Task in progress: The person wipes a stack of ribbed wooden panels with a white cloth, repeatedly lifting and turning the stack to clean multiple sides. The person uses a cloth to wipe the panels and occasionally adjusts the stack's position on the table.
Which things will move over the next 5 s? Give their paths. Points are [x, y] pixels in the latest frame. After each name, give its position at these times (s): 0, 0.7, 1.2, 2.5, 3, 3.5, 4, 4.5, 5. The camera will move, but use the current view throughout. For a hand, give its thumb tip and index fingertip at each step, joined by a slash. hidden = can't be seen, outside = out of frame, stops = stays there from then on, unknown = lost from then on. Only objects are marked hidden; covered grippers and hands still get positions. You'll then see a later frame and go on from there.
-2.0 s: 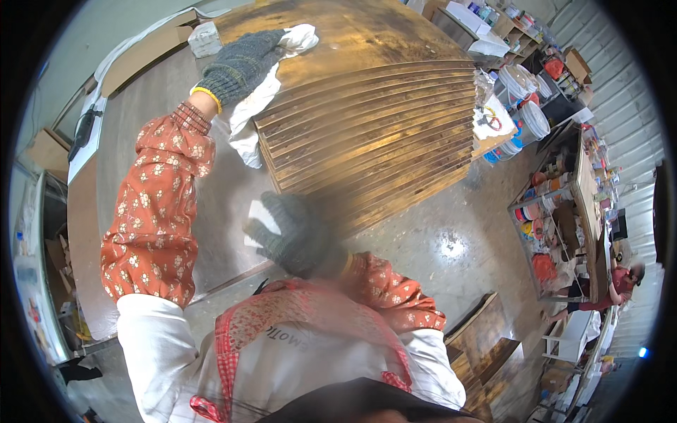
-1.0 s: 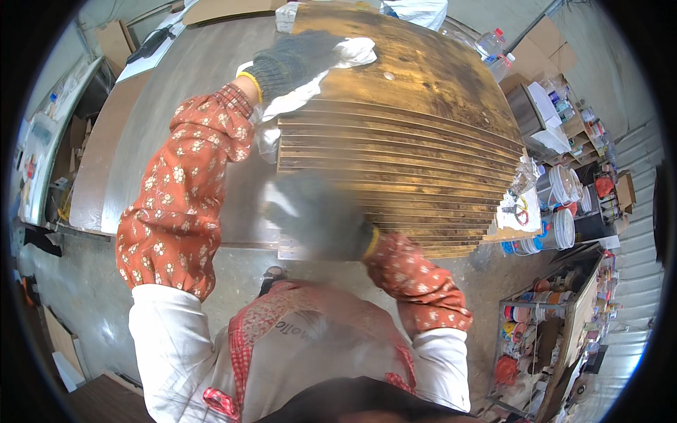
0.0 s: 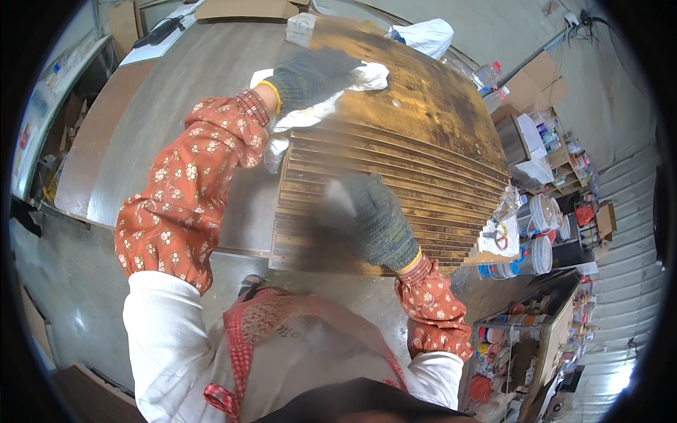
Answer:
white cloth: [320, 108] [330, 78] [317, 105] [327, 110] [323, 105] [317, 99] [312, 99] [305, 91] [306, 94]
small white sanding pad: [337, 199] [451, 207] [332, 167] [294, 172] [357, 164] [384, 169] [347, 159] [334, 159] [293, 131]
left hand: [366, 73]/[350, 69] [330, 77]/[340, 59] [343, 79]/[346, 59] [355, 77]/[356, 57] [347, 72]/[349, 54] [340, 69]/[341, 61] [338, 67]/[339, 64] [320, 71]/[335, 61] [314, 74]/[333, 63]
right hand: [323, 214]/[327, 180] [432, 212]/[447, 196] [322, 194]/[319, 166] [297, 200]/[290, 173] [351, 182]/[343, 162] [370, 191]/[375, 167] [333, 188]/[330, 158] [322, 189]/[317, 157] [290, 160]/[283, 133]

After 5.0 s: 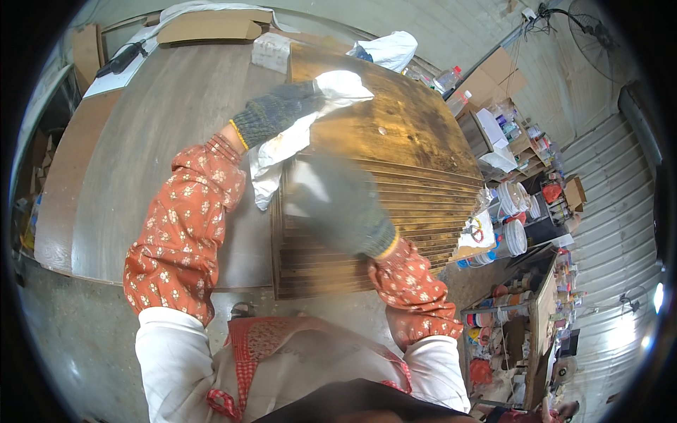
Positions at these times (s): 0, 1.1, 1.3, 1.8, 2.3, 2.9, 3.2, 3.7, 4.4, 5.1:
white cloth: [297, 133] [298, 102] [294, 99] [371, 84] [375, 120] [378, 118] [377, 118] [379, 121] [382, 119] [378, 114]
small white sanding pad: [304, 183] [380, 160] [477, 185] [479, 181] [483, 186] [474, 187] [420, 185] [462, 198] [447, 208] [417, 224]
left hand: [304, 112]/[322, 100] [287, 108]/[292, 97] [284, 108]/[283, 101] [375, 75]/[379, 69] [374, 116]/[374, 105] [374, 116]/[380, 104] [375, 115]/[376, 104] [381, 115]/[375, 106] [383, 115]/[380, 104] [375, 110]/[373, 101]
right hand: [303, 211]/[296, 187] [394, 181]/[394, 174] [468, 183]/[479, 178] [465, 181]/[479, 169] [466, 187]/[474, 182] [461, 189]/[469, 180] [412, 190]/[416, 184] [447, 195]/[461, 191] [434, 206]/[444, 200] [405, 224]/[415, 217]

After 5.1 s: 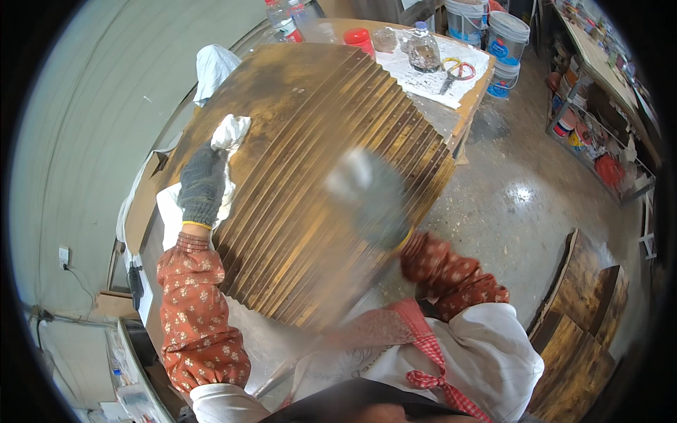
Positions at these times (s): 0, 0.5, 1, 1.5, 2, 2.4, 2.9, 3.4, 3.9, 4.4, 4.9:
white cloth: [227, 148] [224, 147] [218, 150] [212, 147] [211, 170] [195, 217] [195, 217] [197, 215] [315, 260] [417, 201] [411, 193]
small white sanding pad: [350, 173] [399, 132] [411, 118] [414, 117] [431, 102] [427, 137] [440, 150] [448, 140] [465, 134] [483, 110] [468, 102]
left hand: [219, 154]/[215, 147] [212, 157]/[210, 147] [208, 159]/[206, 151] [203, 162]/[199, 157] [201, 187]/[197, 174] [193, 234]/[180, 211] [194, 237]/[180, 215] [197, 235]/[180, 213] [339, 264]/[315, 247] [453, 157]/[438, 140] [426, 198]/[406, 188]
right hand: [337, 191]/[342, 170] [381, 153]/[392, 122] [404, 138]/[409, 116] [402, 136]/[407, 112] [427, 117]/[429, 89] [425, 150]/[424, 119] [435, 163]/[433, 140] [452, 157]/[444, 135] [468, 145]/[456, 123] [489, 121]/[478, 99] [476, 119]/[463, 96]

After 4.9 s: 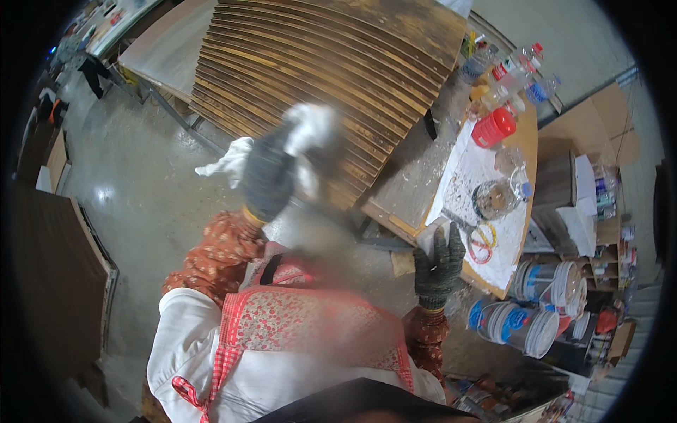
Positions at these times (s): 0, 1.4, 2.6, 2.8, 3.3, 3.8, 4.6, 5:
white cloth: [296, 137] [215, 89] [210, 74] [208, 76] [200, 82] [210, 89] [208, 86] [201, 85]
small white sanding pad: [434, 237] [315, 156] [382, 162] [367, 151] [367, 193] [343, 197] [311, 148] [328, 159]
left hand: [295, 158]/[299, 130] [217, 96]/[203, 83] [213, 81]/[203, 73] [213, 84]/[204, 76] [207, 89]/[204, 82] [217, 102]/[215, 89] [215, 98]/[212, 79] [211, 95]/[204, 76]
right hand: [415, 249]/[439, 228] [313, 181]/[303, 145] [366, 183]/[379, 148] [356, 171]/[369, 135] [354, 199]/[384, 190] [350, 206]/[370, 197] [299, 146]/[325, 139] [318, 156]/[339, 146]

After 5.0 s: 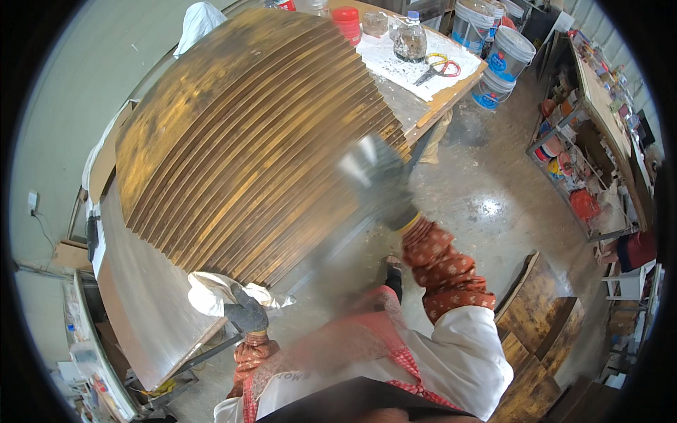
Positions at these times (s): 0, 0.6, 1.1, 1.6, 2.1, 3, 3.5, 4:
white cloth: [218, 294] [214, 299] [213, 301] [212, 301] [215, 305] [230, 300] [224, 292] [232, 287]
small white sanding pad: [360, 161] [410, 119] [340, 159] [391, 122] [260, 218] [246, 262] [314, 221] [293, 238]
left hand: [234, 284]/[207, 290] [231, 290]/[207, 292] [232, 290]/[207, 297] [230, 293]/[206, 298] [232, 294]/[214, 301] [257, 300]/[243, 293] [252, 296]/[234, 294] [260, 294]/[244, 288]
right hand: [352, 171]/[351, 145] [396, 126]/[411, 103] [336, 173]/[341, 140] [374, 132]/[384, 107] [264, 237]/[248, 209] [287, 266]/[252, 258] [329, 234]/[307, 228] [309, 251]/[281, 247]

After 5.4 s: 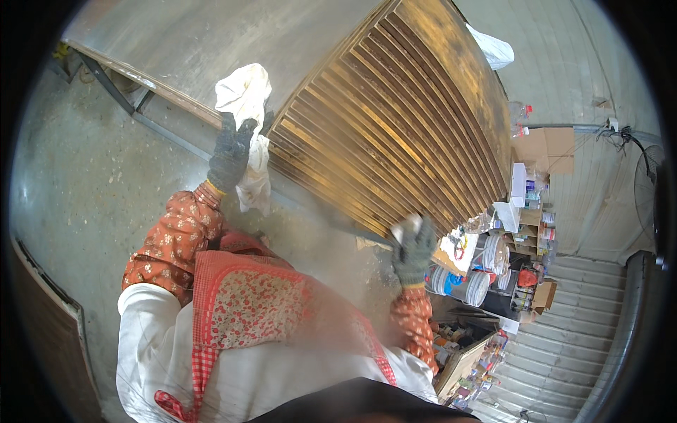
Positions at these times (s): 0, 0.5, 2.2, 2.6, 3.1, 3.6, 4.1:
white cloth: [248, 106] [252, 109] [219, 143] [217, 146] [222, 113] [322, 148] [310, 138]
small white sanding pad: [406, 227] [358, 167] [387, 225] [275, 150] [417, 263] [374, 212] [354, 207]
left hand: [244, 138]/[247, 117] [248, 140]/[253, 120] [224, 151]/[232, 137] [221, 156]/[224, 147] [221, 147]/[224, 129] [302, 149]/[328, 133] [291, 151]/[318, 122]
right hand: [394, 239]/[408, 219] [349, 184]/[354, 160] [380, 232]/[383, 217] [275, 175]/[276, 154] [401, 258]/[419, 251] [356, 210]/[380, 203] [359, 213]/[373, 209]

